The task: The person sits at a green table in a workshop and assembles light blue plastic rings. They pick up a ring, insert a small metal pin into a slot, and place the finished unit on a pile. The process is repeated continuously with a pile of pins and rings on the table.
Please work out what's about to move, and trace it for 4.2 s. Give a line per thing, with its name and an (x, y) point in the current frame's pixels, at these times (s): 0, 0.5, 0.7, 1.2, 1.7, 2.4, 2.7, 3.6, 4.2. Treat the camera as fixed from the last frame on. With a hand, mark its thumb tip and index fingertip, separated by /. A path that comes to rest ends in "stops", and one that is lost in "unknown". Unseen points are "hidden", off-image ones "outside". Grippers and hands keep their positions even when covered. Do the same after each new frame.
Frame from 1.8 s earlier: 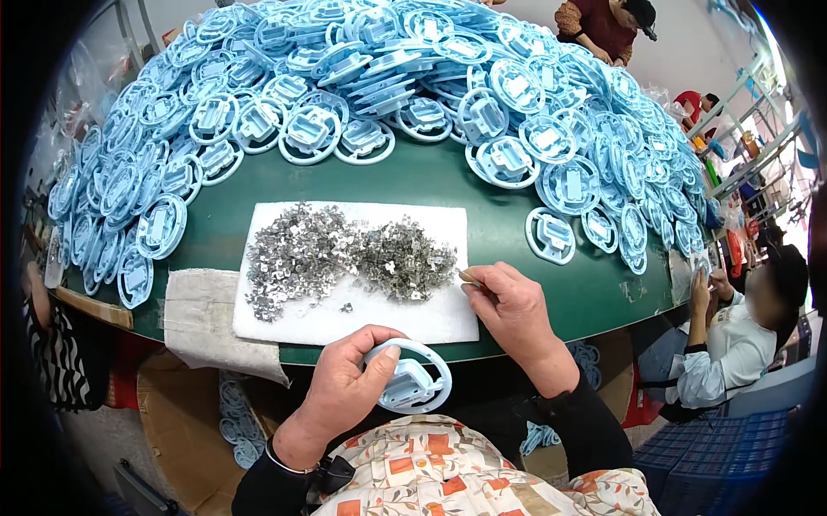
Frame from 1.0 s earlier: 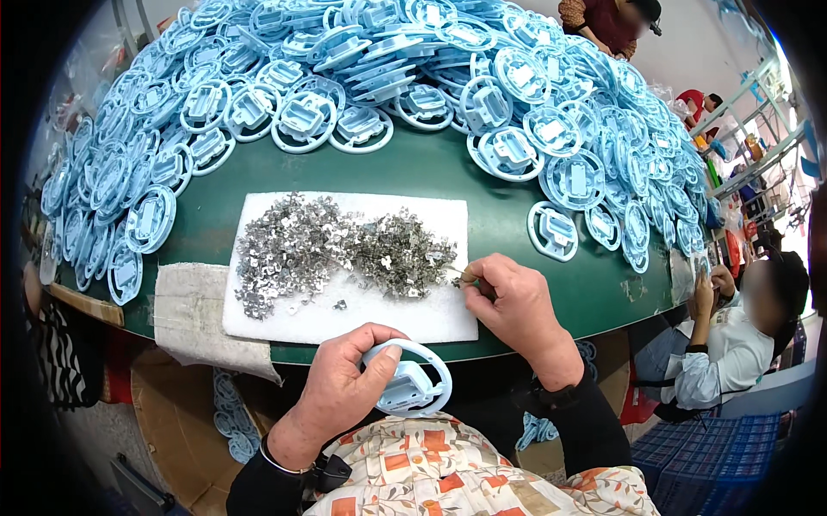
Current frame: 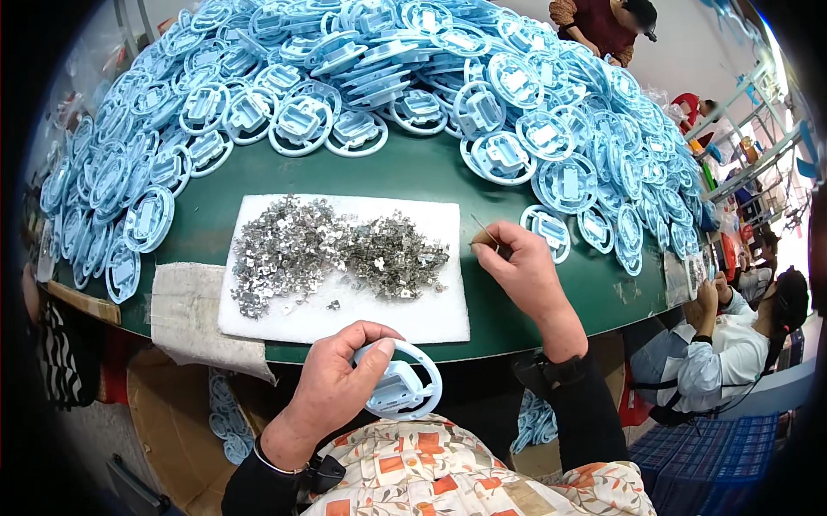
light blue plastic ring: (398, 381) (422, 397) (419, 395) (430, 363) (424, 347) (422, 349) (425, 348) (379, 362) (381, 365)
thin metal pick tool: (488, 233) (447, 312) (453, 304) (487, 285) (459, 336) (457, 332) (483, 327) (452, 341) (435, 312)
small metal clip: hidden hidden (429, 334) (459, 310) (447, 334) hidden hidden hidden hidden
left hand: (387, 346)/(397, 347) (423, 344)/(429, 354) (418, 335)/(429, 347) (416, 333)/(426, 324) (409, 319)/(410, 312) (407, 319)/(410, 309) (408, 319)/(411, 308) (377, 335)/(413, 332) (372, 337)/(411, 346)
right hand: (479, 251)/(480, 244) (434, 339)/(432, 340) (439, 334)/(432, 332) (465, 310)/(462, 309) (457, 339)/(464, 336) (450, 338)/(454, 326) (464, 326)/(470, 311) (413, 351)/(414, 316) (407, 352)/(413, 336)

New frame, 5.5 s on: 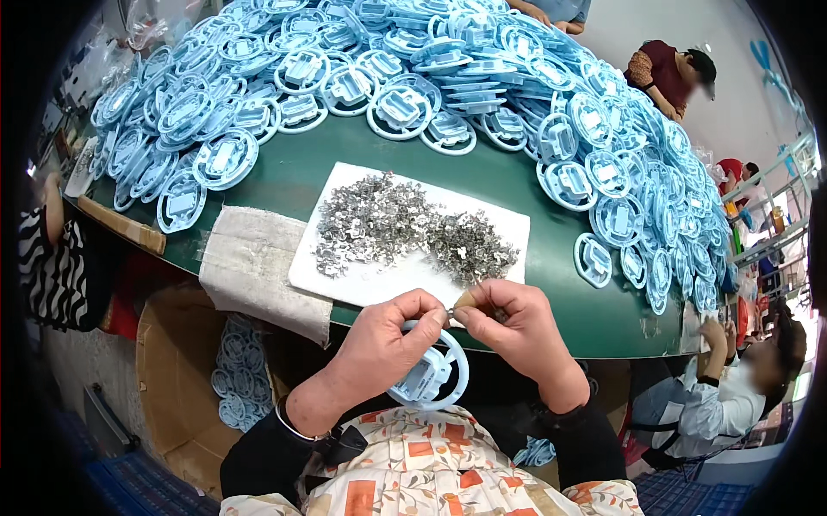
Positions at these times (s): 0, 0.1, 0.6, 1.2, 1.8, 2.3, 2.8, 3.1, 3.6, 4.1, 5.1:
light blue plastic ring: (425, 368) (437, 361) (435, 339) (439, 338) (437, 339) (436, 341) (438, 336) (467, 355) (431, 335) (433, 344) hidden
thin metal pick tool: (496, 311) (502, 308) (466, 326) (468, 311) (456, 324) (462, 319) (469, 314) (502, 307) (509, 316) (496, 324) (545, 298)
left hand: (441, 316)/(443, 322) (439, 315)/(444, 316) (430, 300)/(432, 288) (427, 301)/(432, 290) (426, 299)/(430, 291) (428, 297)/(433, 289) (427, 298)/(437, 292) (452, 321)/(464, 306) (438, 312)/(471, 309) (431, 324)/(467, 323) (313, 171)/(310, 159)
right hand: (461, 317)/(463, 312) (472, 311)/(473, 312) (459, 327)/(465, 322) (471, 330)/(461, 305) (480, 341)/(456, 316) (481, 346)/(471, 327) (487, 332)/(486, 311) (495, 323)/(481, 318) (490, 328)/(483, 315) (467, 327)/(476, 329) (539, 302)/(522, 310)

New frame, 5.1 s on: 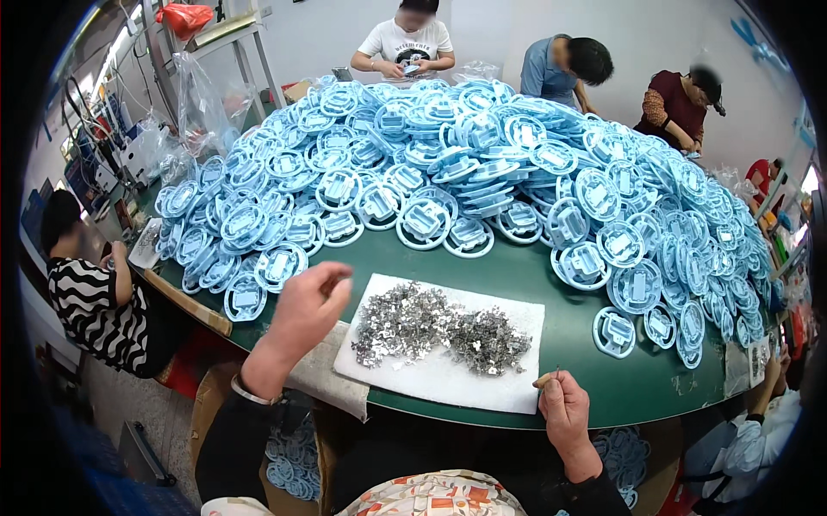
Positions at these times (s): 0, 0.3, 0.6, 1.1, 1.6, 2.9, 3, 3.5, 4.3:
light blue plastic ring: (424, 223) (421, 223) (420, 222) (513, 399) (438, 444) (430, 422) stops
thin metal pick tool: (556, 377) (554, 378) (558, 381) (555, 385) (461, 383) (469, 405) (471, 408) (457, 402) (460, 401)
left hand: (341, 287)/(340, 275) (425, 236)/(409, 204) (425, 238)/(411, 188) (501, 427)/(525, 359) (425, 418)/(436, 417) (422, 388)/(436, 385) (421, 386)/(435, 383) (431, 398)/(439, 384) (424, 386)/(439, 379)
right hand: (549, 381)/(535, 389) (547, 382)/(536, 390) (551, 382)/(536, 385) (538, 398)/(526, 392) (452, 388)/(450, 375) (468, 408)/(470, 402) (462, 414)/(463, 406) (453, 410)/(456, 401) (468, 414)/(459, 392)

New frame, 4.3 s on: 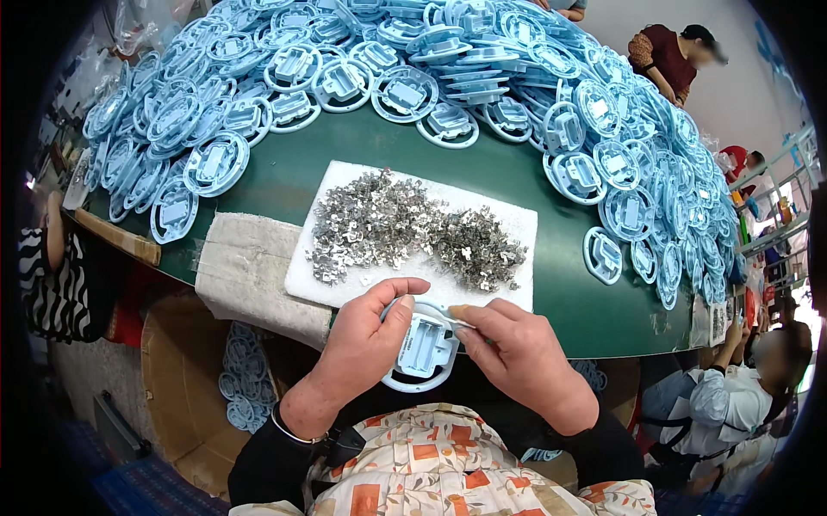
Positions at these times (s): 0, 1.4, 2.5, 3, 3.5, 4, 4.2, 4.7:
light blue plastic ring: (419, 346) (457, 338) (467, 345) (462, 333) stops
thin metal pick tool: (455, 321) hidden (528, 294) (523, 295) (486, 313) (483, 304) (511, 294) (500, 307)
left hand: (409, 301)/(425, 292) (419, 337)/(422, 298) (483, 318)/(479, 311) (458, 310)/(465, 302) (457, 314)/(462, 295) (461, 317)/(465, 295) (455, 314)/(459, 294) (452, 313)/(456, 294)
right hand: (465, 337)/(455, 309) (480, 370)/(474, 348) (499, 312)/(503, 308) (503, 321)/(506, 316) (493, 332)/(504, 327) (483, 322)/(499, 323) (494, 318)/(507, 317) (482, 323)/(491, 315)

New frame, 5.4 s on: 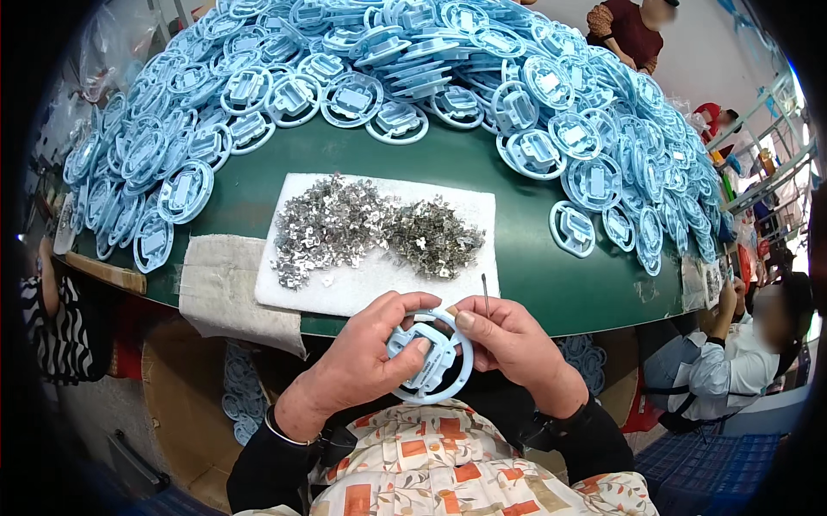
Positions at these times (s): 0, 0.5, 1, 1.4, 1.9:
light blue plastic ring: (428, 357) (390, 343) (398, 373) (371, 369) (372, 346)
thin metal pick tool: (486, 297) (445, 306) (435, 286) (343, 275) (416, 268)
small metal clip: hidden hidden hidden (332, 283) (389, 286)
left hand: (423, 343)/(432, 299) (386, 310)/(421, 307) (393, 361)/(397, 320) (366, 360)/(368, 324) (358, 338)/(364, 299)
right hand: (458, 319)/(444, 322) (418, 318)/(421, 289) (423, 300)/(421, 282) (351, 287)/(354, 274) (394, 279)/(396, 276)

